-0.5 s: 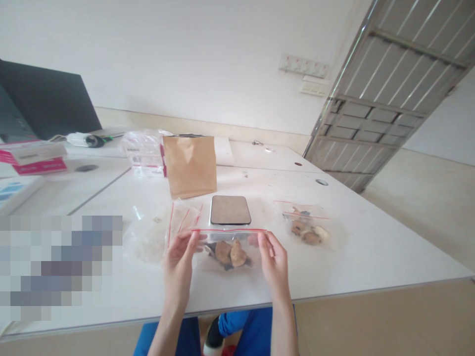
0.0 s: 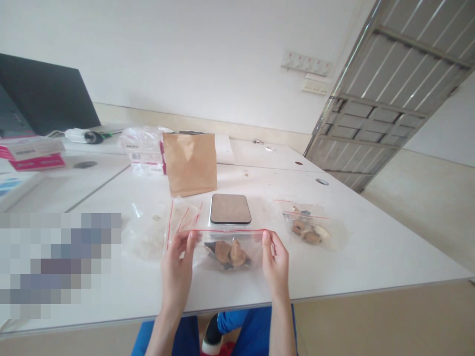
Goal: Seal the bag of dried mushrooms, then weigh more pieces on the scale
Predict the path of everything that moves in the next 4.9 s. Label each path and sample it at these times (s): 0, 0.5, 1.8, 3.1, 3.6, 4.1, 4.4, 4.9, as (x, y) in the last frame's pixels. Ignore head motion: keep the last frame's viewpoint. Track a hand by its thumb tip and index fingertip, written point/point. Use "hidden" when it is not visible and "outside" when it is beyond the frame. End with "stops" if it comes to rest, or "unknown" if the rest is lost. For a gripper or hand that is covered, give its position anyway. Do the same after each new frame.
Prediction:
left hand: (195, 232)/(197, 235) (200, 235)/(201, 236) (205, 237)/(208, 236) (205, 238)/(208, 237) (205, 240)/(207, 241) (210, 248)/(212, 245) (210, 247)/(212, 245) (210, 244)/(211, 241)
right hand: (264, 232)/(254, 238) (260, 233)/(254, 238) (250, 236)/(246, 239) (241, 240)/(238, 242) (240, 240)/(237, 241) (238, 244)/(235, 238) (235, 243)/(232, 244) (235, 241)/(233, 247)

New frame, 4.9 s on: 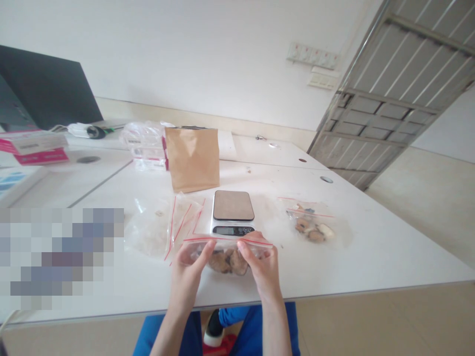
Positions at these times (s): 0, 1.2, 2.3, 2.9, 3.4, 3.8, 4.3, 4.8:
left hand: (214, 241)/(214, 238) (214, 242)/(215, 240) (220, 240)/(220, 240) (219, 242)/(218, 241) (217, 242)/(216, 242) (217, 243)/(218, 246) stops
right hand: (239, 239)/(236, 244) (242, 239)/(239, 242) (233, 239)/(229, 238) (234, 240)/(231, 242) (232, 240)/(229, 239) (230, 246)/(225, 243) (230, 244)/(228, 248) (226, 243)/(224, 245)

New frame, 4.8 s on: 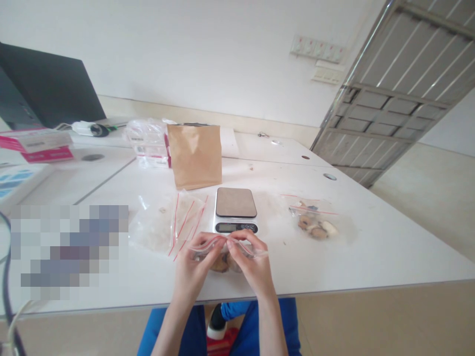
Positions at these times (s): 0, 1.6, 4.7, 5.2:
clear zip bag of dried mushrooms: (225, 257) (308, 252) (305, 215) (305, 215)
brown paper pouch: (195, 156) (195, 156) (201, 188) (202, 179)
left hand: (223, 241)/(223, 242) (198, 189)/(216, 192) (203, 183)/(208, 185) unknown
right hand: (229, 240)/(226, 242) (332, 210)/(319, 218) (216, 198)/(212, 185) (223, 207)/(215, 197)

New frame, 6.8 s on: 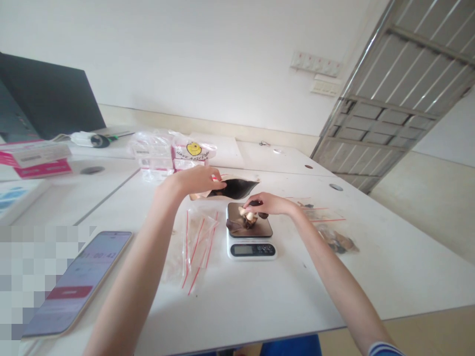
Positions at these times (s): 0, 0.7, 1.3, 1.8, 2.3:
right hand: (246, 210)/(245, 212) (254, 202)/(252, 204) (253, 229)/(252, 221) (253, 214)/(253, 212) (243, 206)/(240, 198)

